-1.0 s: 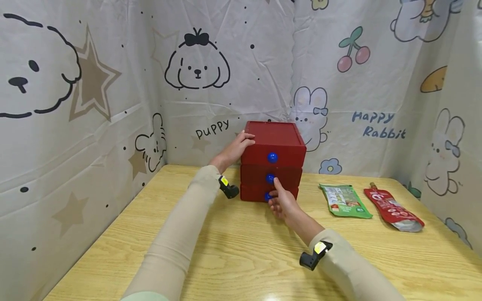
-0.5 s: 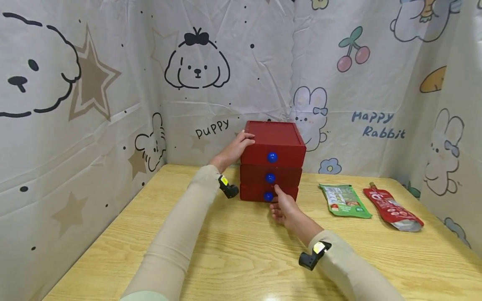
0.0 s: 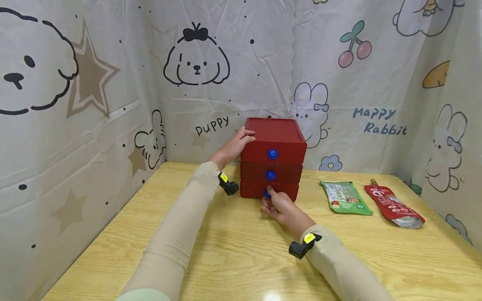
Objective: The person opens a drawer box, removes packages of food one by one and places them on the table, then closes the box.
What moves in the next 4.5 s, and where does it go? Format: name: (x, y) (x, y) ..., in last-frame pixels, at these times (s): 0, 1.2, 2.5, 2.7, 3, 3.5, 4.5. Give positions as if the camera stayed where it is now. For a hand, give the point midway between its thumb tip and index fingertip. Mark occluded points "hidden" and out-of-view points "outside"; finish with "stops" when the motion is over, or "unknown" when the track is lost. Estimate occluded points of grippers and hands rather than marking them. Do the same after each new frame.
red drawer with blue knob: (267, 190) (269, 191) (270, 199) (270, 200) (270, 202) (270, 207) (272, 219)
right hand: (264, 191) (264, 196) (263, 205) (264, 207) (264, 210) (264, 216) (267, 230)

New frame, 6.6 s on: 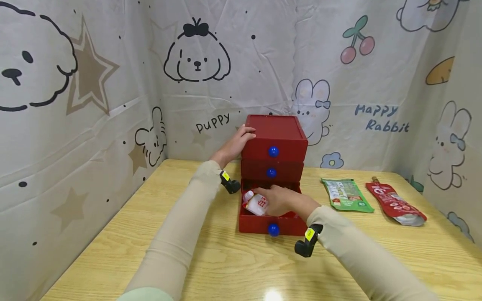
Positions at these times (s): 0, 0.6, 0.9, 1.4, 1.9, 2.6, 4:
red and white sugar pouch: (267, 207) (267, 204) (269, 205) (273, 201) (272, 199) (284, 203) (363, 214)
right hand: (257, 202) (255, 200) (256, 200) (257, 195) (258, 191) (269, 197) (335, 203)

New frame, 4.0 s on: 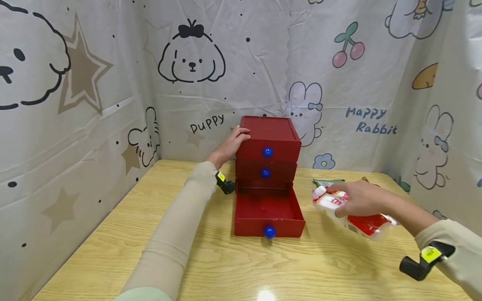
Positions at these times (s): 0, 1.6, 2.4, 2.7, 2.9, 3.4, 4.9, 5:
red and white sugar pouch: (353, 212) (366, 238) stops
right hand: (327, 202) (347, 216) (346, 222) (344, 220) (337, 214) (319, 211) (267, 234) (265, 233)

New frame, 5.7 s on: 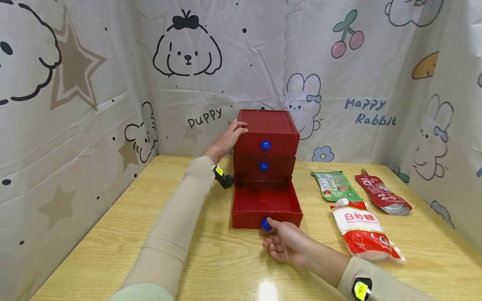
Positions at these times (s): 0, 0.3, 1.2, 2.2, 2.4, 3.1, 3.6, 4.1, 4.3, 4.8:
red drawer with blue knob: (266, 209) (266, 208) (264, 204) (264, 198) (263, 197) (262, 192) (263, 188) (263, 185) stops
right hand: (262, 223) (262, 221) (261, 216) (259, 208) (258, 206) (258, 200) (258, 195) (259, 191) (259, 190) (260, 187)

